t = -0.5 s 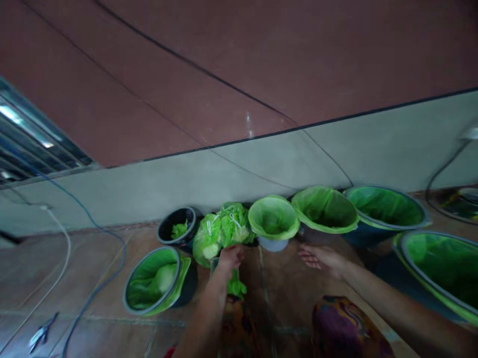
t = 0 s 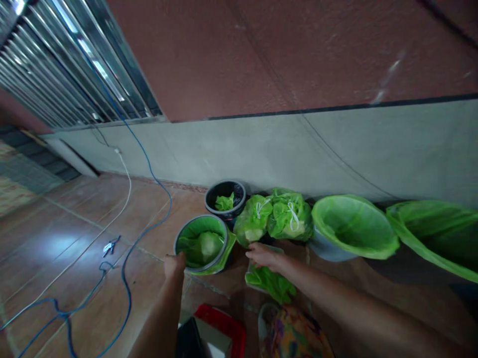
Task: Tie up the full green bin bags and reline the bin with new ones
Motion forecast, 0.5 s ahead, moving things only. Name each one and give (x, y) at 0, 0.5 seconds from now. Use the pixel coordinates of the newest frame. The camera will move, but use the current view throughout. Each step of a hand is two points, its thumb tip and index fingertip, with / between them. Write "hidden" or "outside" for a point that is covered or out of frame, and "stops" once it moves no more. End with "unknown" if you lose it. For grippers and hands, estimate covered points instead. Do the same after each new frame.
blue round bin: (207, 247) (196, 246)
left hand: (183, 252)/(178, 253) (179, 264)/(179, 264)
right hand: (247, 254)/(245, 252) (218, 252)/(217, 254)

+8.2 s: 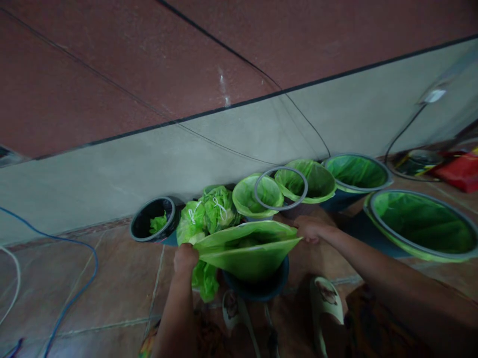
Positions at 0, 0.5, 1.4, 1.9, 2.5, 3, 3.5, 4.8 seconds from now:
left hand: (193, 254)/(196, 254) (243, 255)/(247, 246) (253, 247)/(258, 248) (236, 216)/(241, 218) (241, 216)/(242, 211) unknown

